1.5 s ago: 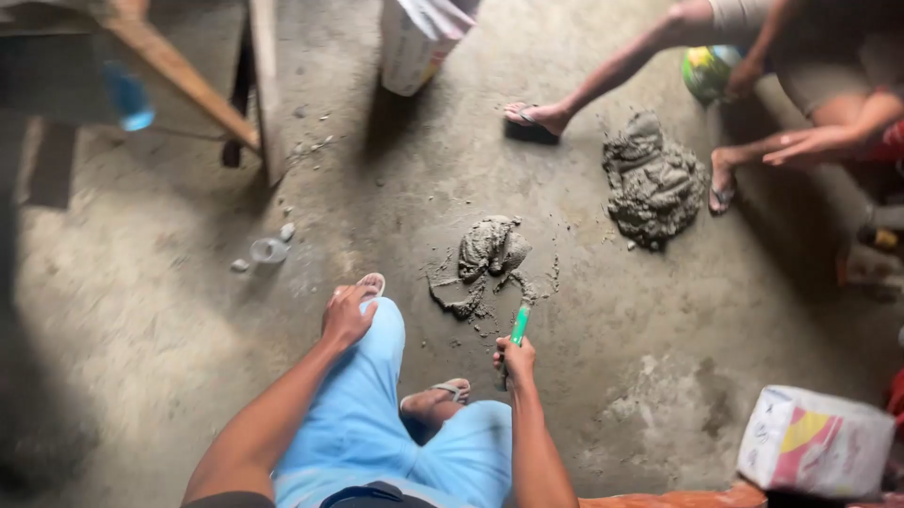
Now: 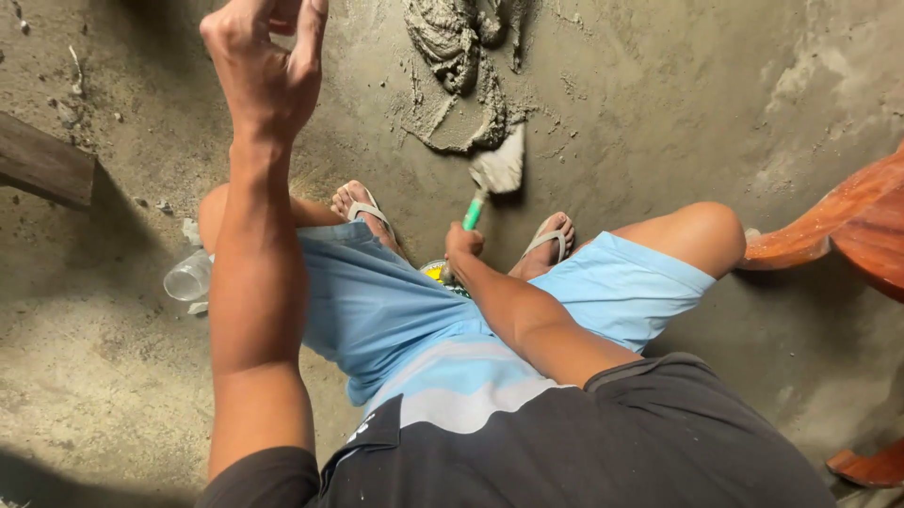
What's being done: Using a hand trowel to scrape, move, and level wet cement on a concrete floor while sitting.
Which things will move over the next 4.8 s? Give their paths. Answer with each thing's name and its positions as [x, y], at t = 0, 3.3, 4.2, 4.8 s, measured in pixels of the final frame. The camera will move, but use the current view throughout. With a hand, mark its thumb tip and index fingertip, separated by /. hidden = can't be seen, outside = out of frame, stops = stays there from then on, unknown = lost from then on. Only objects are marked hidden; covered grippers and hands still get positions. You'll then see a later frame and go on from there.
green-handled metal trowel: [483, 193] outside [541, 119] [480, 37]
left hand: outside/[313, 6] [290, 233]/[248, 205] [300, 195]/[253, 170] [282, 193]/[238, 173]
right hand: [458, 225]/[459, 235] outside [516, 159]/[522, 169] [472, 91]/[480, 100]

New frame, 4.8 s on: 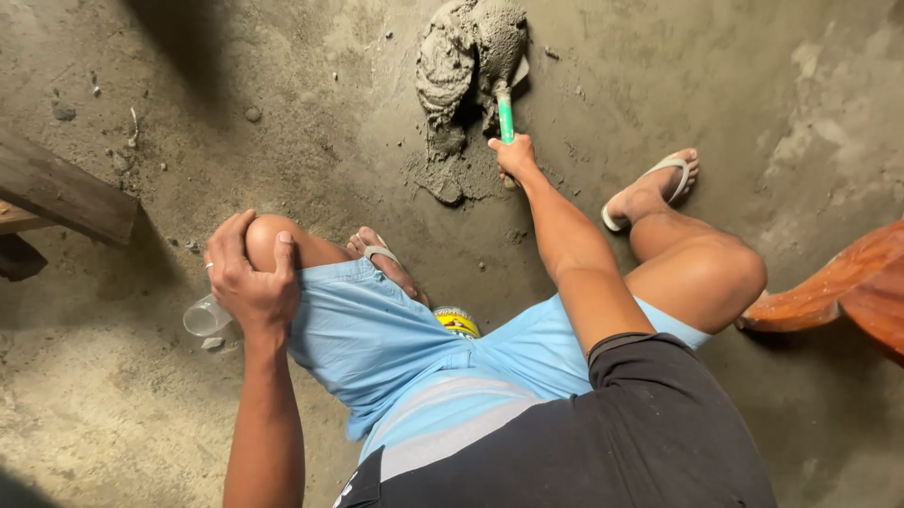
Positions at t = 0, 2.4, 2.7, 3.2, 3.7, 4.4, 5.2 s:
green-handled metal trowel: [503, 93] hidden outside [465, 136] [429, 210] [486, 135] [487, 130]
left hand: [292, 230]/[256, 210] [303, 225]/[267, 205] [292, 232]/[256, 208] [274, 250]/[240, 227] [240, 243]/[197, 219] [249, 236]/[211, 212] [260, 222]/[229, 196]

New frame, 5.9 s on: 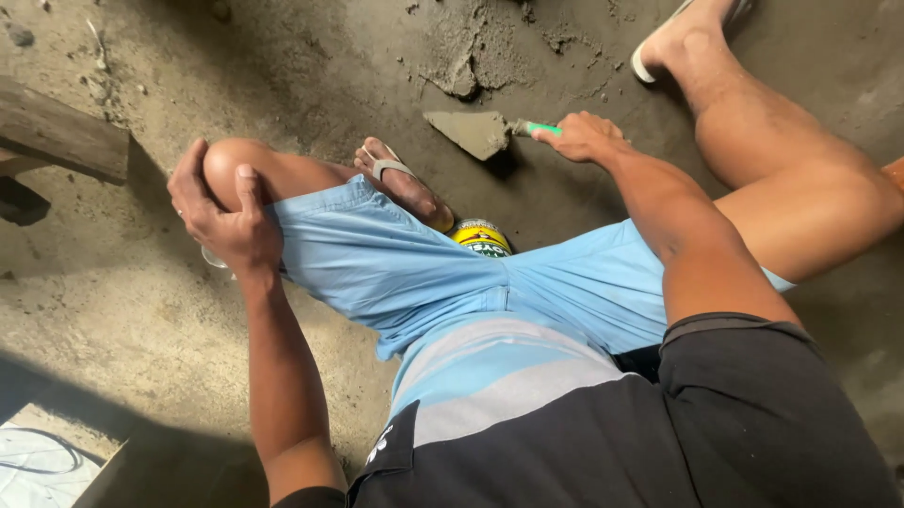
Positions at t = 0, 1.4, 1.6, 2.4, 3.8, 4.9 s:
green-handled metal trowel: [514, 128] [550, 117] [534, 38] [517, 16] [492, 27] [499, 11]
left hand: [247, 162]/[203, 135] [265, 155]/[220, 133] [256, 157]/[213, 132] [268, 151]/[224, 129] [262, 144]/[216, 121] [256, 153]/[201, 128]
right hand: [538, 126]/[564, 139] [568, 115]/[600, 133] [556, 51]/[582, 82] [549, 43]/[547, 89] [510, 60]/[513, 94] [513, 38]/[490, 80]

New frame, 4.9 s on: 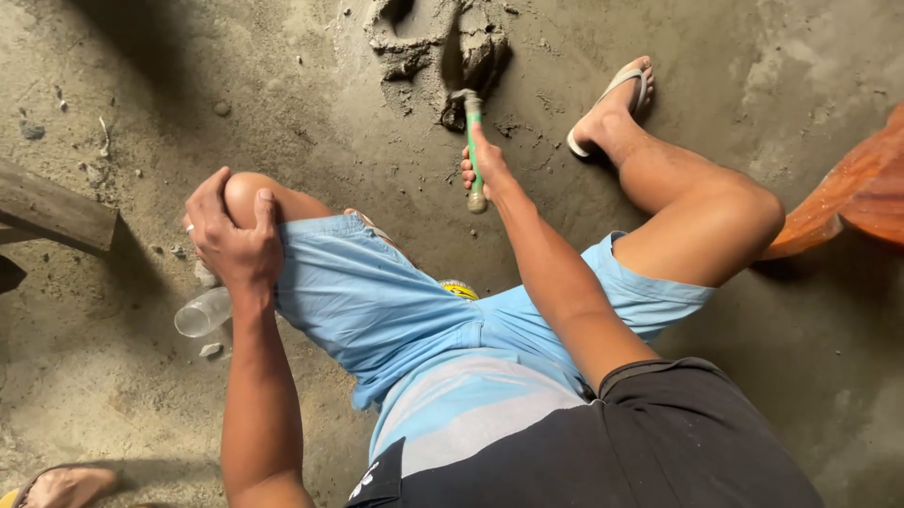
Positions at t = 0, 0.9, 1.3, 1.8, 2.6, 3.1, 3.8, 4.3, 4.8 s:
green-handled metal trowel: [470, 102] [503, 112] [465, 59] [498, 149] [467, 52] [474, 129] [465, 148] [477, 124] [455, 58]
left hand: [271, 189]/[228, 169] outside outside outside outside outside outside outside outside
right hand: [482, 120]/[466, 153] [487, 150]/[495, 166] [464, 109]/[476, 102] [495, 220]/[499, 215] [465, 118]/[479, 116] [476, 178]/[485, 179] [474, 194]/[482, 198] [471, 169]/[479, 186] [454, 91]/[446, 117]

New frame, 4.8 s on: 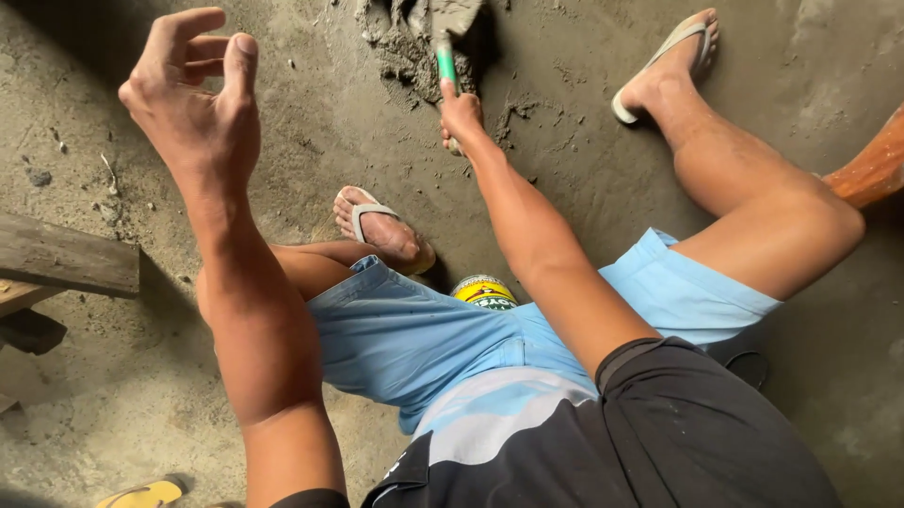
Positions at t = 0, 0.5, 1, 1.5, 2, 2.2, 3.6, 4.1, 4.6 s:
green-handled metal trowel: [444, 45] [528, 104] [386, 68] [492, 66] [555, 78] [560, 89] [434, 161] [508, 122] [415, 165]
left hand: [248, 33]/[226, 23] [248, 39]/[223, 19] [254, 45]/[225, 20] [255, 45]/[226, 22] [262, 53]/[233, 30] [273, 56]/[238, 30] [300, 68]/[266, 37] [305, 75]/[269, 46] [305, 86]/[276, 79]
right hand: [447, 84]/[442, 112] [519, 140]/[506, 164] [407, 111]/[417, 138] [492, 105]/[479, 130] [543, 134]/[543, 136] [559, 119]/[542, 142] [455, 190]/[462, 214] [513, 156]/[503, 183] [433, 203]/[446, 214]

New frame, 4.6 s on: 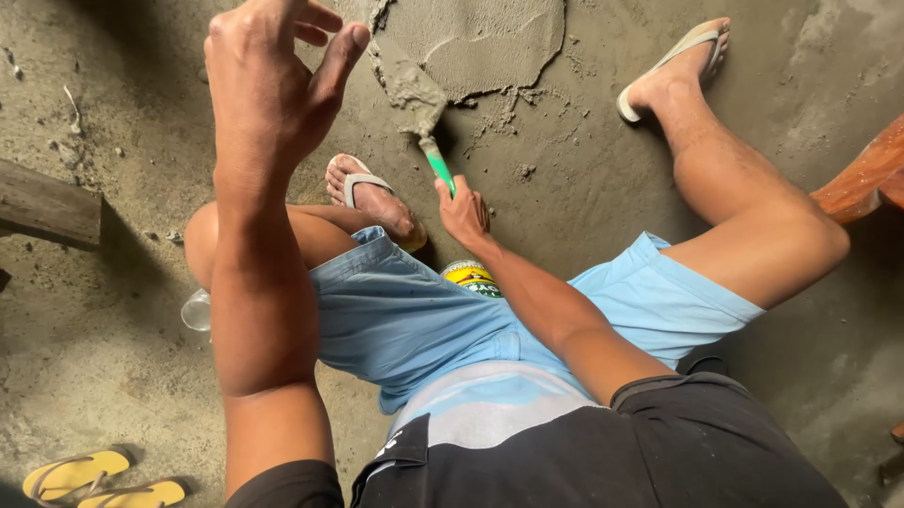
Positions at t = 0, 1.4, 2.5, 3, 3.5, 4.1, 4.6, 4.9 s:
green-handled metal trowel: [425, 140] [434, 104] [560, 99] [510, 146] [515, 33] outside [441, 131] [450, 145]
left hand: [361, 31]/[333, 18] [357, 34]/[322, 16] [357, 39]/outside [364, 50]/outside [355, 43]/outside [346, 38]/outside [348, 47]/outside [347, 45]/outside
right hand: [439, 181]/[449, 194] [455, 142]/[466, 155] [550, 128]/[535, 146] [493, 173]/[470, 184] [500, 62]/[476, 85] [460, 22]/[456, 57] [464, 157]/[476, 178] [470, 179]/[482, 201]

